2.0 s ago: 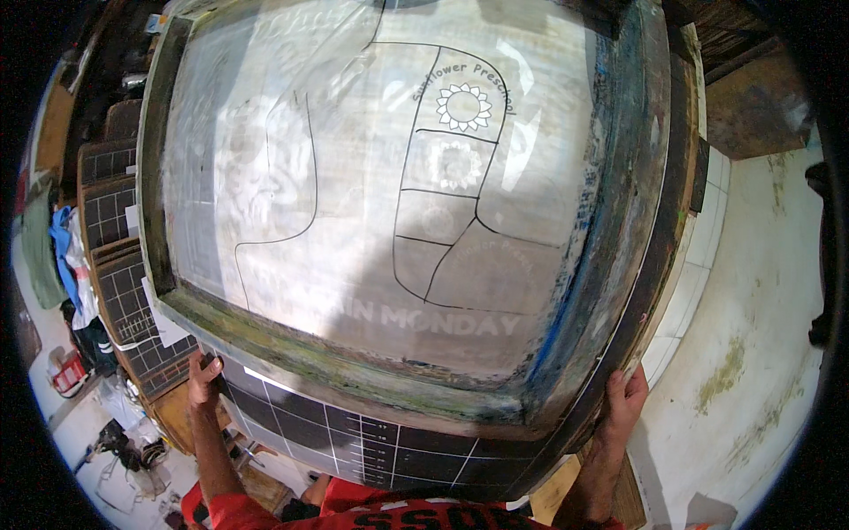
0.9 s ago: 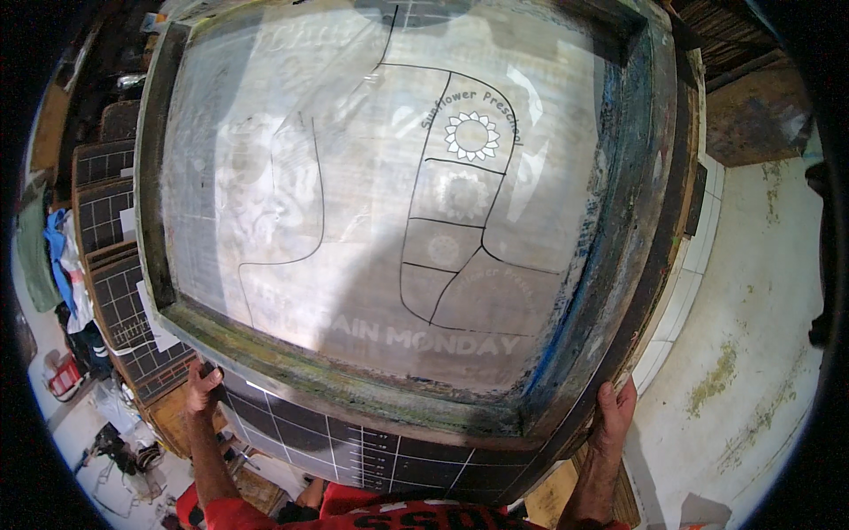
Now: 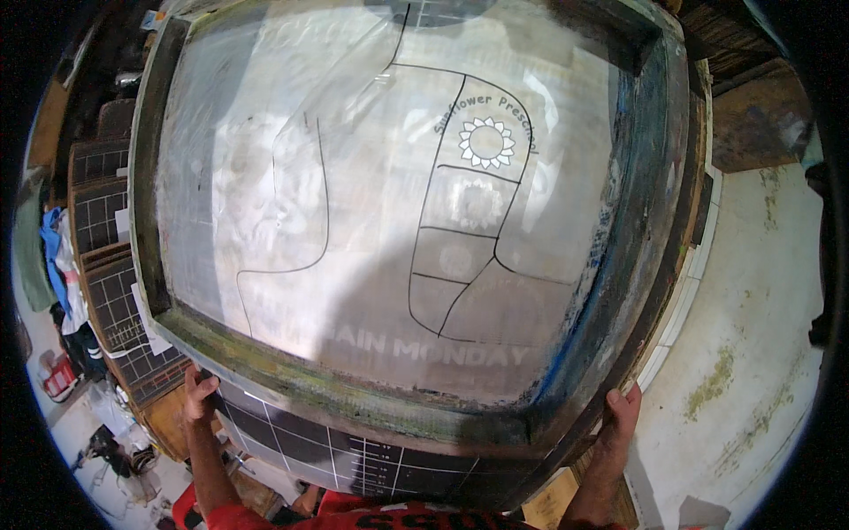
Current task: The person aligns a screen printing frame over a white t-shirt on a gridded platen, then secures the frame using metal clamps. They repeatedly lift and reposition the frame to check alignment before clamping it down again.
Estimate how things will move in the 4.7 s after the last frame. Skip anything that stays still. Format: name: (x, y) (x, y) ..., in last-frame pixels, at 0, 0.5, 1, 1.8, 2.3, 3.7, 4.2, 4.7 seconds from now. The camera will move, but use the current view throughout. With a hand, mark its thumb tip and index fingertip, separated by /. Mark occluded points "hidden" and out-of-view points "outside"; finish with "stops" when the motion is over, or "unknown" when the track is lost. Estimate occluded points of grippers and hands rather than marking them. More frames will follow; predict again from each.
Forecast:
black gridded platen board with white shirt panel: (394, 305) (382, 317) (382, 319) (378, 319) (386, 312) (382, 313) (386, 310) (395, 312)
left hand: (213, 383)/(208, 357) (150, 329)/(161, 309) (147, 337)/(157, 315) (149, 335)/(163, 312) (210, 366)/(200, 334) stops
right hand: (610, 390)/(618, 361) (642, 339)/(650, 311) (642, 337)/(650, 310) (642, 338)/(648, 310) (641, 340)/(649, 310) (638, 342)/(648, 318) (642, 340)/(648, 314) (647, 335)/(651, 310)

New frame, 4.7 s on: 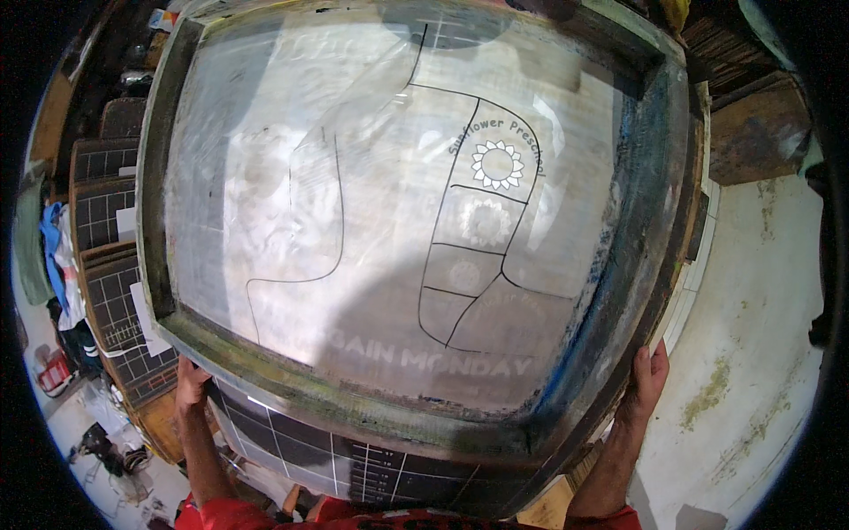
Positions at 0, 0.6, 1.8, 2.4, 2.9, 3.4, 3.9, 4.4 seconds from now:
wooden screen printing frame: (411, 209) (378, 193) hidden hidden hidden hidden (356, 166) (369, 196)
black gridded platen board with white shirt panel: (401, 322) (405, 281) (418, 269) (418, 278) (427, 268) (434, 251) (388, 315) (388, 315)
left hand: (209, 365)/(197, 334) (227, 343)/(203, 313) (248, 416)/(221, 401) (247, 425)/(219, 412) (250, 415)/(224, 401) (241, 385)/(217, 370) (265, 458)/(236, 435) unknown
right hand: (643, 346)/(647, 322) (538, 415)/(587, 391) unknown

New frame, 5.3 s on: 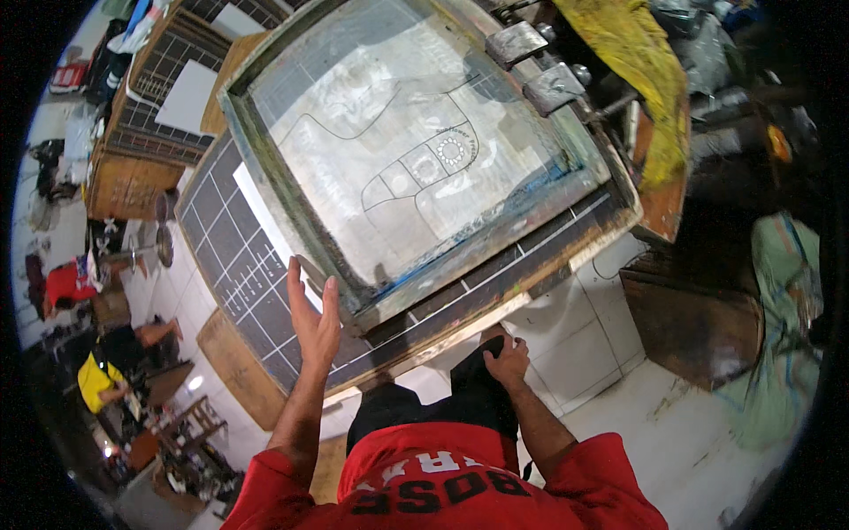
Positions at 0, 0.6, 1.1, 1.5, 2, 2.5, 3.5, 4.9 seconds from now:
wooden screen printing frame: (394, 143) (395, 156) (399, 160) (398, 161) (401, 158) (401, 147) stops
left hand: (330, 285)/(292, 262) (340, 287)/(293, 264) (338, 290)/(296, 265) (339, 290)/(293, 266) (338, 293)/(296, 275) (339, 293)/(297, 271) (344, 292)/(298, 270) (433, 219)/(417, 160)
right hand: (486, 356)/(505, 335) (492, 361)/(492, 339) (508, 359)/(509, 337) (504, 379)/(508, 360) (511, 357)/(505, 340) (504, 359)/(505, 337) (478, 364)/(485, 339) (465, 360)/(480, 334)

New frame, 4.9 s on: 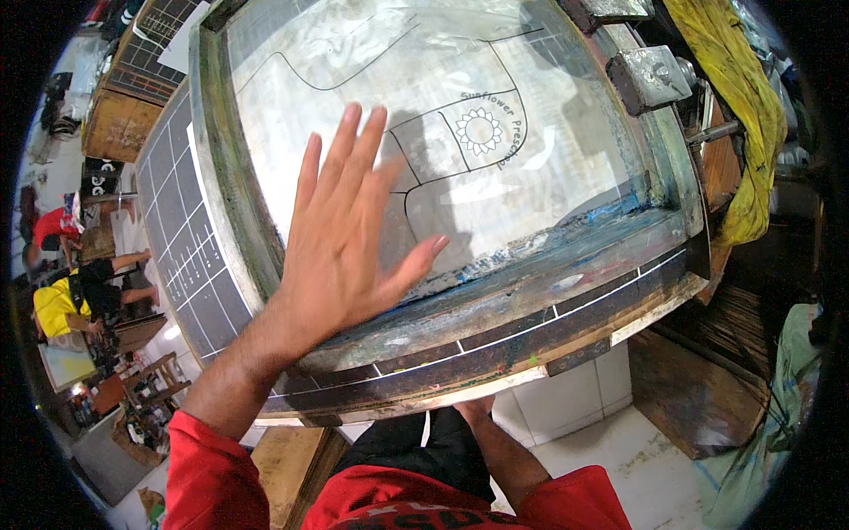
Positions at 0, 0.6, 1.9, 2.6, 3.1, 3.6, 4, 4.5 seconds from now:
left hand: (430, 234)/(421, 135) (268, 279)/(204, 228) (273, 303)/(218, 236) (281, 301)/(221, 244) stops

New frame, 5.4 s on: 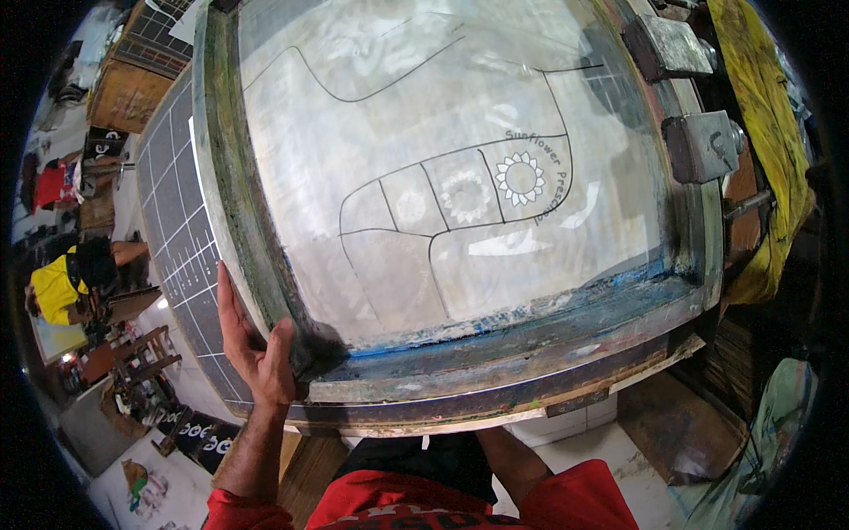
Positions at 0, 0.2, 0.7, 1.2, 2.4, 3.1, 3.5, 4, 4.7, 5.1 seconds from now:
wooden screen printing frame: (435, 143) (431, 142) (428, 147) (429, 145) (420, 147) (420, 135) (408, 117) (418, 119) stops
black gridded platen board with white shirt panel: (336, 179) (336, 179) (336, 179) (336, 179) (336, 179) (336, 179) (282, 200) (318, 196) (339, 187) (328, 199)
left hand: (284, 323)/(221, 265) (283, 322)/(221, 266) (282, 320)/(220, 270) (283, 322)/(222, 269) (290, 323)/(233, 269) (288, 317)/(234, 262) (298, 311)/(250, 253) (156, 142)/(151, 116) (209, 80)/(232, 61) (194, 96)/(217, 77)

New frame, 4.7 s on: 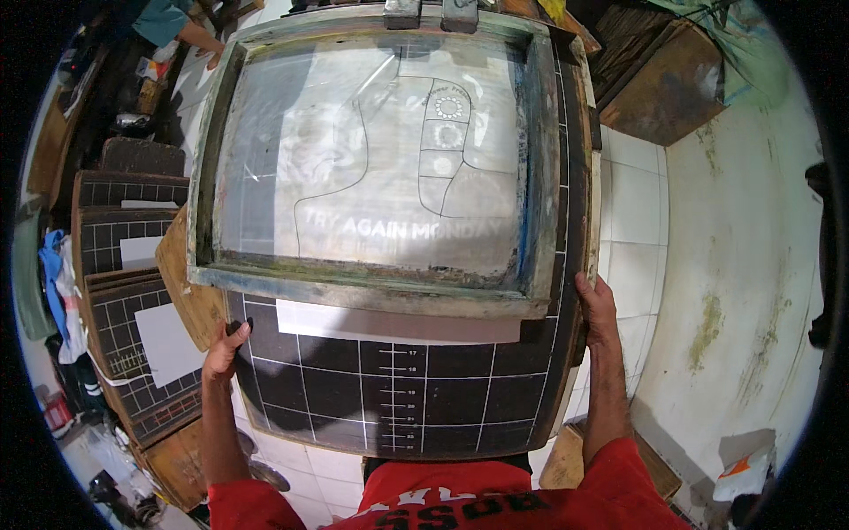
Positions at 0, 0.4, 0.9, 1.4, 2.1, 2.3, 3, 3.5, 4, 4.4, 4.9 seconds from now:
wooden screen printing frame: (378, 156) (378, 156) (378, 156) (378, 156) (378, 156) (378, 156) (378, 156) (378, 156) (403, 168) stops
black gridded platen board with white shirt panel: (395, 252) (398, 271) (393, 286) (392, 285) (389, 295) (389, 297) (387, 303) (405, 257) (417, 288) (415, 273) (407, 266)
left hand: (246, 324)/(240, 307) (249, 347)/(243, 329) (246, 359)/(238, 348) (241, 360)/(227, 346) (238, 364)/(220, 355) (238, 365)/(226, 353) (234, 369)/(226, 357) (274, 343)/(211, 306) (378, 327)/(350, 300) (383, 323)/(355, 297) (388, 322)/(359, 295)
right hand: (579, 274)/(571, 269) (575, 299)/(569, 293) (573, 318)/(569, 309) (575, 314)/(572, 305) (578, 319)/(580, 311) stops

